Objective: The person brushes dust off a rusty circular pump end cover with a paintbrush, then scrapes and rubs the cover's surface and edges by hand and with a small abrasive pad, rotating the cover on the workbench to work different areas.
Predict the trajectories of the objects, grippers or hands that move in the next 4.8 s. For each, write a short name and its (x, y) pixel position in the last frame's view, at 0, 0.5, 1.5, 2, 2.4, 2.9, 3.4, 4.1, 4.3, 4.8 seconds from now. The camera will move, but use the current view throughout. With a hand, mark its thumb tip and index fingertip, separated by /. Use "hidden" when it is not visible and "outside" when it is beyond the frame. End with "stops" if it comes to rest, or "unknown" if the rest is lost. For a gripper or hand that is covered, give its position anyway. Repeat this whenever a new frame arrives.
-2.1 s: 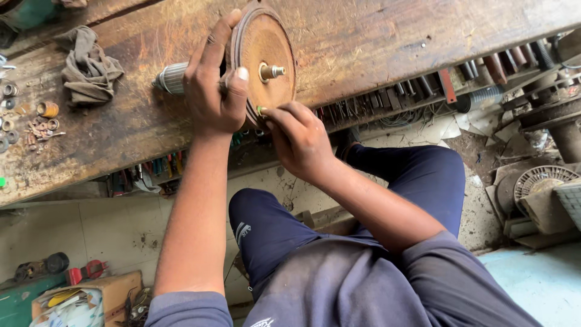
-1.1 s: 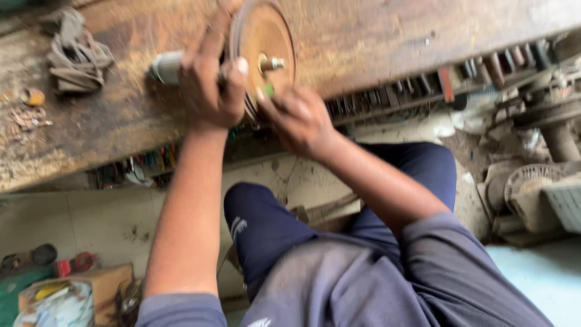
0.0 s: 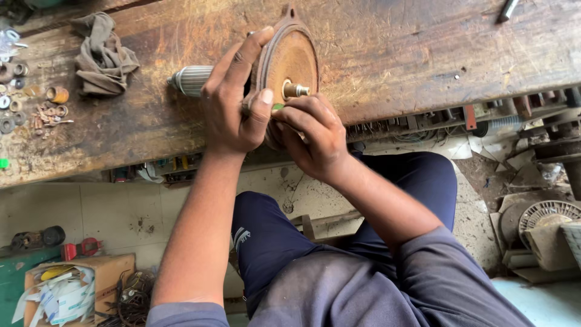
rusty circular pump end cover with rotor shaft: (284, 80) (284, 77) (285, 75) (286, 67) (277, 86) (276, 81) (275, 80) (274, 81) (275, 78) (281, 75)
small green abrasive pad: (278, 107) (279, 92) (272, 83) (268, 79) hidden hidden hidden hidden hidden hidden
left hand: (265, 89)/(262, 32) (265, 91)/(263, 37) (259, 91)/(258, 30) (257, 89)/(258, 26) stops
right hand: (284, 123)/(281, 111) (288, 115)/(285, 105) (281, 104)/(277, 93) (278, 83)/(276, 66) (286, 69)/(282, 51) (280, 66)/(278, 53) (279, 67)/(278, 52) (285, 71)/(286, 55) (280, 87)/(280, 75) (276, 93)/(276, 78)

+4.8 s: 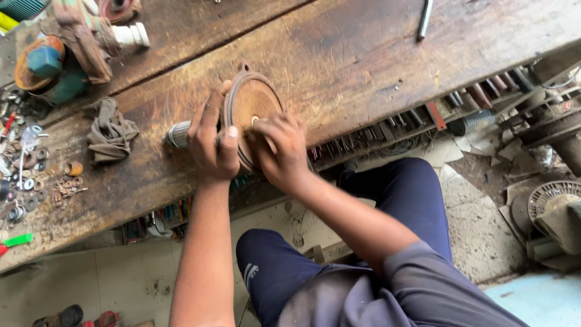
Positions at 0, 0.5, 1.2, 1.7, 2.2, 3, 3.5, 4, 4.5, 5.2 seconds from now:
small green abrasive pad: hidden (248, 124) (293, 126) hidden hidden hidden hidden (259, 140) (253, 139) (267, 130)
right hand: (251, 130)/(247, 118) (249, 122)/(247, 114) (294, 135)/(292, 124) (256, 145)/(248, 128) (252, 142)/(246, 129) (253, 137)/(246, 127) (256, 134)/(251, 124) (267, 162)/(252, 147) (276, 168)/(257, 157) (288, 147)/(274, 136)

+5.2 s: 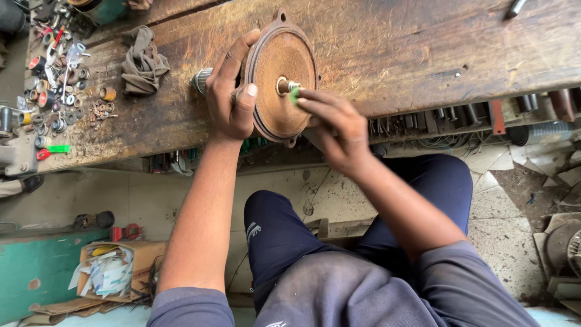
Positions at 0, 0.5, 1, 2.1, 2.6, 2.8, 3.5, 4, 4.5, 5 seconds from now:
rusty circular pump end cover with rotor shaft: (277, 82) (278, 79) (278, 80) (277, 74) (276, 80) (277, 81) (271, 76) (273, 71) stops
small green abrasive pad: (294, 94) (285, 117) (284, 118) (276, 91) (287, 120) (279, 108) (288, 73) (292, 71) (286, 68) (291, 77)
right hand: (313, 118)/(300, 102) (282, 121)/(276, 106) (277, 113)/(275, 104) (274, 112)/(276, 104) (275, 109)/(276, 105) (273, 102)/(274, 99) (274, 79)/(277, 75) (275, 64)/(278, 59) (277, 58)/(279, 52) (278, 57)/(283, 51)

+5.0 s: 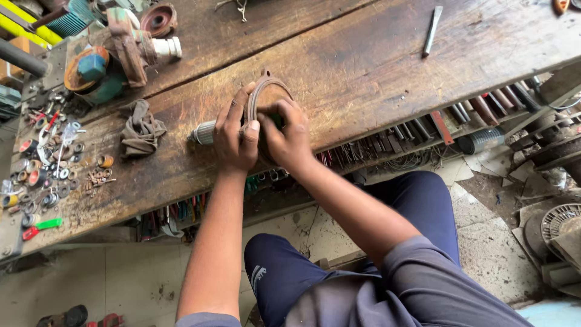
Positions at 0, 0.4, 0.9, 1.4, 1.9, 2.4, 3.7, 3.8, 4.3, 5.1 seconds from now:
rusty circular pump end cover with rotor shaft: (263, 111) (261, 116) (264, 114) (270, 117) (267, 109) (269, 119) stops
small green abrasive pad: (277, 119) (277, 109) (275, 125) (278, 152) (269, 125) hidden (300, 132) (292, 141) (292, 141) (294, 155)
right hand: (264, 105)/(267, 100) (267, 105)/(268, 100) (264, 121)/(264, 117) (266, 137)/(267, 132) (269, 136)/(269, 130) (273, 153)/(272, 148) (286, 137)/(283, 135) (286, 137)/(285, 132) (284, 136)/(281, 129) (293, 141)/(293, 138)

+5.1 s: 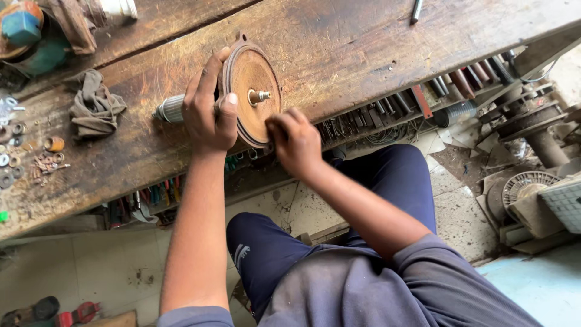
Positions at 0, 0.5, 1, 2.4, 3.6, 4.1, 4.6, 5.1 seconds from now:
rusty circular pump end cover with rotor shaft: (249, 94) (248, 94) (246, 95) (235, 109) (239, 104) stops
small green abrasive pad: (275, 133) (338, 147) (314, 158) (336, 164) (261, 122) (265, 118) (268, 119) (270, 124)
left hand: (226, 98)/(223, 49) (230, 95)/(221, 52) (238, 123)/(204, 108) (218, 106)/(209, 100) (216, 75)/(226, 59) (222, 78)/(225, 49) (224, 79)/(228, 51) (224, 76)/(232, 54)
right hand: (273, 117)/(273, 113) (331, 140)/(330, 130) (311, 154)/(311, 140) (332, 156)/(332, 147) (266, 117)/(262, 112) (266, 127)/(261, 120) (263, 121)/(261, 116) (263, 120)/(263, 118)

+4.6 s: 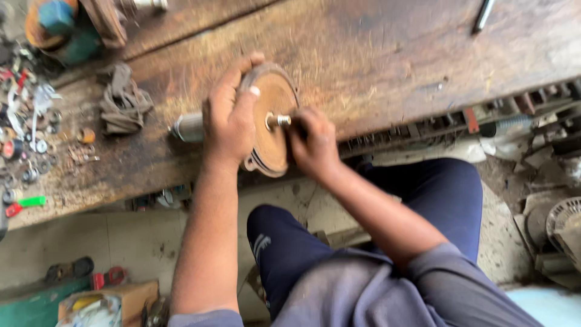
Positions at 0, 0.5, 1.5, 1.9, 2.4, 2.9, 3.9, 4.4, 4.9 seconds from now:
small green abrasive pad: (294, 130) (296, 134) (300, 143) (306, 141) (313, 139) (321, 137) (293, 142) (277, 145) (268, 127)
left hand: (250, 90)/(257, 59) (250, 86)/(261, 62) (253, 86)/(263, 60) (254, 82)/(265, 59) (255, 77)/(267, 53) (255, 78)/(266, 54) (249, 85)/(259, 63) stops
right hand: (289, 131)/(287, 126) (289, 129)/(289, 127) (294, 131)/(295, 129) (301, 122)/(302, 119) (305, 121)/(309, 123) (312, 129)/(311, 122) (276, 153)/(279, 152) (272, 148)/(274, 150) (270, 144)/(269, 140)

